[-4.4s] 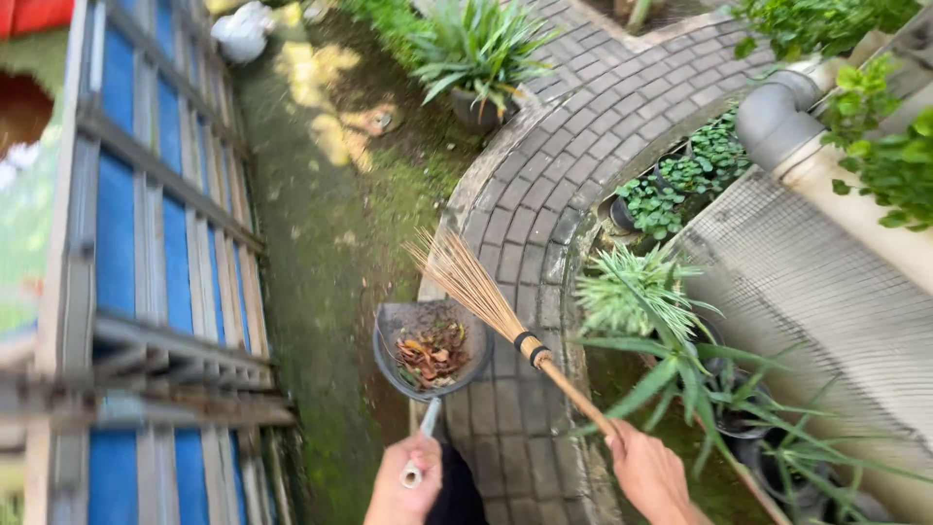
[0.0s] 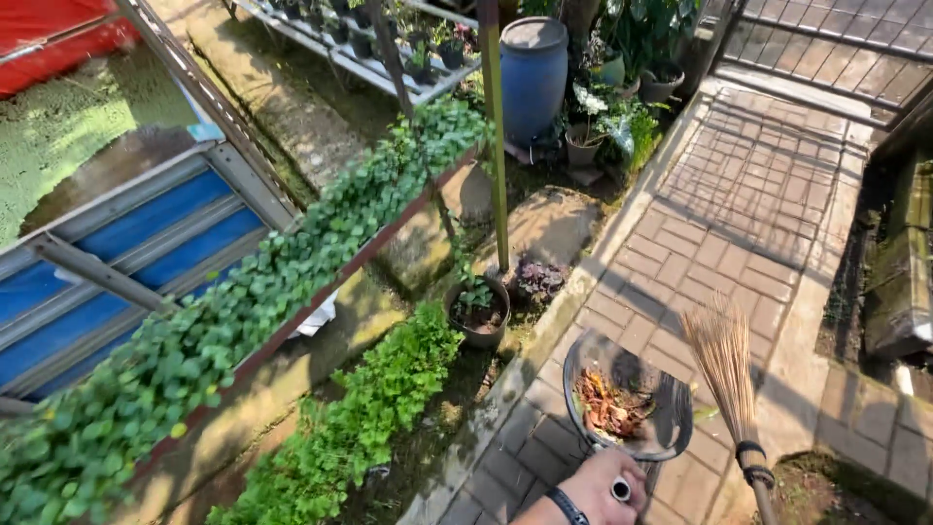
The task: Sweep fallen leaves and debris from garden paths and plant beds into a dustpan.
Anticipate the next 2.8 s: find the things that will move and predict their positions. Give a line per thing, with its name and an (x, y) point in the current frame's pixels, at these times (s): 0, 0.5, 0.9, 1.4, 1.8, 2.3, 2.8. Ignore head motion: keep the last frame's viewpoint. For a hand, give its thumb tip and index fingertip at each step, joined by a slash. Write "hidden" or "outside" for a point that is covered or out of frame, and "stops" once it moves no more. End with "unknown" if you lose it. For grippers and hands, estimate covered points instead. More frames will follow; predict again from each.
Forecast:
gray long-handled dustpan: (627, 401) (662, 365) (647, 354) (624, 338) (653, 328) (699, 364) (674, 373)
stick broom with bamboo handle: hidden hidden (688, 279) (670, 271) (787, 302) (908, 369) (822, 396)
small yellow leaf: hidden hidden (696, 365) (696, 365) (696, 365) (696, 365) (638, 362)
left hand: (639, 471)/(626, 469) (653, 405)/(651, 407) unknown

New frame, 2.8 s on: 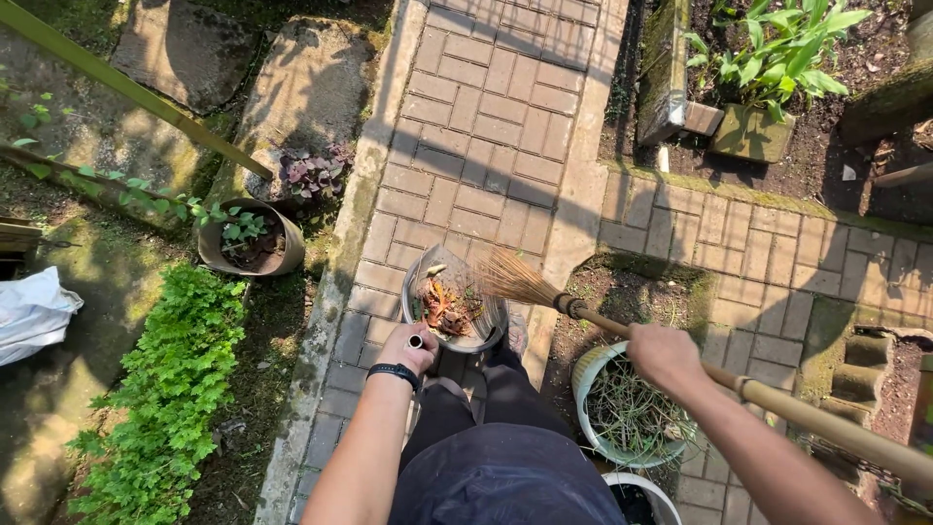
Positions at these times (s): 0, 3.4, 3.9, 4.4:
gray long-handled dustpan: (453, 300) hidden hidden outside
stick broom with bamboo handle: (570, 305) (808, 236) (921, 324) outside
right hand: (637, 338)/(641, 340) (733, 233)/(696, 239) (854, 295)/(820, 291) (931, 323)/(897, 329)

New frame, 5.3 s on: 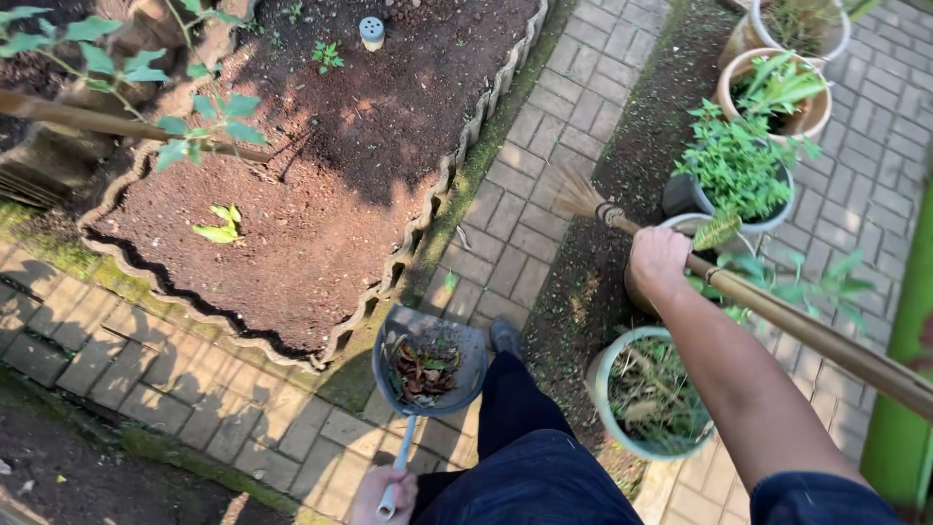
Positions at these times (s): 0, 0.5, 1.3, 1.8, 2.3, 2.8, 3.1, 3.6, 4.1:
gray long-handled dustpan: (430, 365) (454, 321) (443, 315) (433, 344) (409, 369) (406, 395) (387, 429) outside (67, 524)
stick broom with bamboo handle: (611, 216) (621, 129) (534, 206) (524, 218) (474, 294) (487, 317) (473, 336) (370, 315) (224, 284)
small green leaf: (449, 281) (449, 281) (449, 281) (449, 281) (421, 365) (425, 377) (404, 405) (323, 484) (51, 472)
left hand: (402, 471)/(400, 479) (446, 439)/(450, 446) (404, 362)/(406, 361) (402, 383)/(405, 387) (404, 387)/(399, 394) (397, 429)/(394, 431) (388, 504)/(393, 507) outside outside
right hand: (645, 242)/(645, 249) (644, 141)/(648, 145) (570, 223)/(574, 216) (581, 199)/(586, 201) (536, 270)/(544, 266) (529, 312)/(534, 312) (554, 294)/(556, 291) (458, 239)/(436, 220) (309, 233)/(302, 217)

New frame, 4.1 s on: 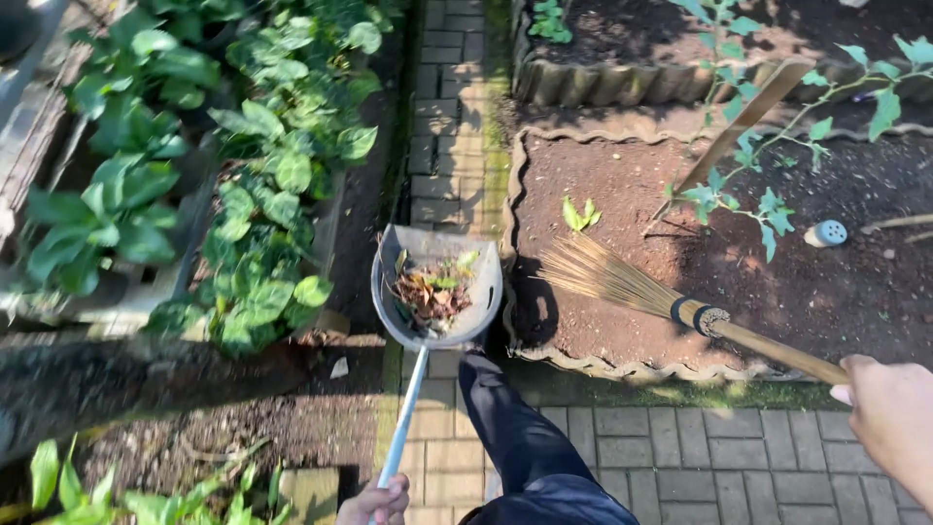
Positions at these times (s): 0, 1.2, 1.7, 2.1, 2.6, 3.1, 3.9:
gray long-handled dustpan: (436, 289) outside outside (601, 14) outside (618, 8) outside
stick broom with bamboo handle: (700, 316) (629, 77) (593, 114) (585, 121) (590, 135) (582, 89) (590, 79)
small green leaf: (466, 260) outside (606, 15) (597, 42) (613, 25) hidden hidden
large yellow-green leaf: (580, 216) (580, 216) (580, 216) (580, 216) (625, 83) (610, 22) outside
left hand: (396, 493)/(394, 487) outside outside outside outside outside outside
right hand: (838, 386)/(842, 369) (626, 102)/(621, 121) (559, 134)/(552, 155) (544, 134)/(546, 155) (534, 136)/(519, 155) (528, 81)/(524, 109) (549, 88)/(544, 106)

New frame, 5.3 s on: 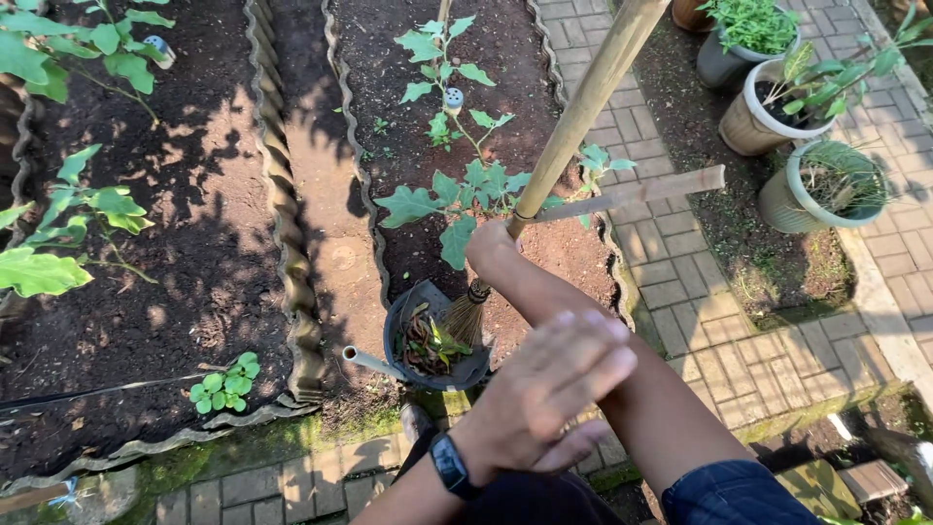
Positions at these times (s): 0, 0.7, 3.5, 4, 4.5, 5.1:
gray long-handled dustpan: (434, 340) (434, 340) (434, 340) (434, 340) (434, 340) (444, 323)
stick broom with bamboo handle: (483, 286) (478, 287) (475, 303) (477, 298) (487, 301) (519, 310)
left hand: (592, 404)/(607, 336) (561, 354)/(556, 294) unknown
right hand: (492, 273)/(495, 260) (498, 273)/(495, 264) (489, 289)/(493, 282) (493, 289)/(495, 283) (510, 293)/(509, 290) (555, 315)/(562, 317)

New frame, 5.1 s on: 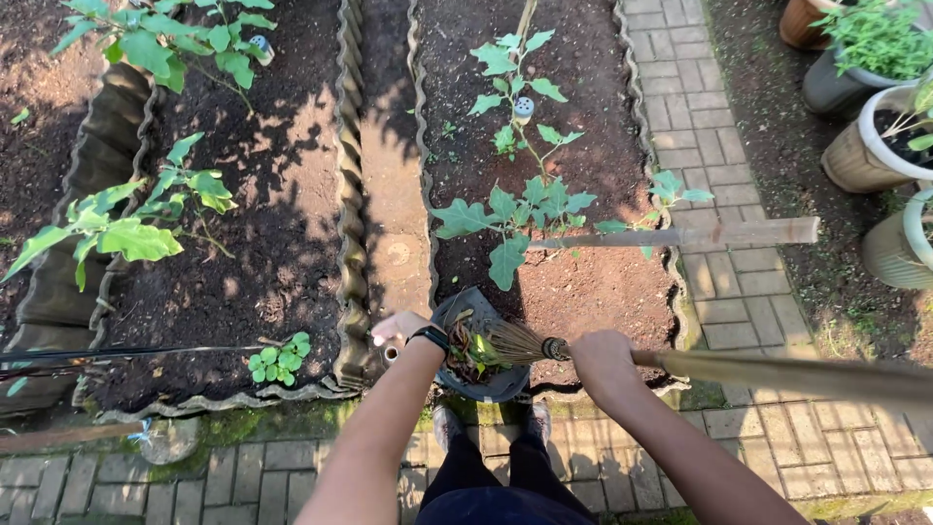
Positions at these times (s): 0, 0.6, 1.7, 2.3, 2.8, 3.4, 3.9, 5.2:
gray long-handled dustpan: (478, 347) (470, 356) outside outside outside outside outside outside
stick broom with bamboo handle: (555, 349) (609, 352) (232, 489) (157, 516) outside outside outside outside
large yellow-green leaf: (481, 351) (480, 351) (288, 515) outside outside outside outside outside
left hand: (442, 332)/(420, 312) (374, 440)/(371, 444) outside outside outside outside outside outside
right hand: (594, 360)/(600, 364) (734, 365)/(727, 360) (327, 407)/(315, 389) (260, 470)/(256, 455) outside outside outside outside

